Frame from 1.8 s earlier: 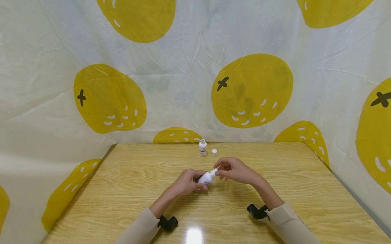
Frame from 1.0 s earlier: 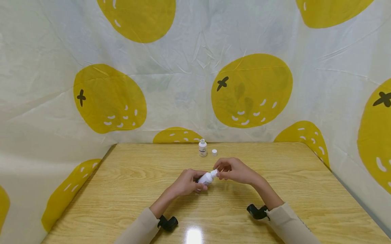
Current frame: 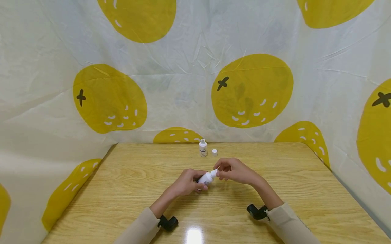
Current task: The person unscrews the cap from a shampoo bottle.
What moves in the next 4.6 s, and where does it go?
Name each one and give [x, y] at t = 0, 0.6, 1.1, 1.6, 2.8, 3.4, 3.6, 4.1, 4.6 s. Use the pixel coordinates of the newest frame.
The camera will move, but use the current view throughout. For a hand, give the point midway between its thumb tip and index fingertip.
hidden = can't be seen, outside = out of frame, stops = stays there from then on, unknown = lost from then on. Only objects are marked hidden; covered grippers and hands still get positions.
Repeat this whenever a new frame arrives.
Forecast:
small white shampoo bottle: [206, 179] [206, 179] [206, 178] [206, 179] [206, 179] [204, 177] [201, 173] [191, 164] [176, 152]
white bottle cap: [214, 173] [214, 173] [215, 173] [214, 173] [216, 173] [222, 167] stops
left hand: [214, 183] [214, 183] [214, 183] [214, 183] [214, 183] [212, 180] [208, 177] [197, 164] [181, 151]
right hand: [219, 174] [220, 173] [220, 174] [220, 173] [221, 174] [227, 168] stops

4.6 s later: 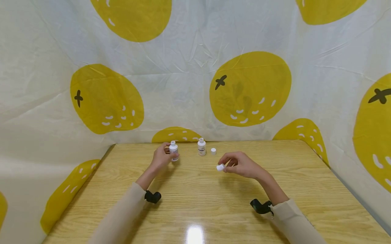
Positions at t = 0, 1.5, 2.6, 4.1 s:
white bottle cap: [220, 167] [218, 166] [188, 150] [184, 152]
right hand: [224, 169] [222, 167] [190, 150] [188, 152]

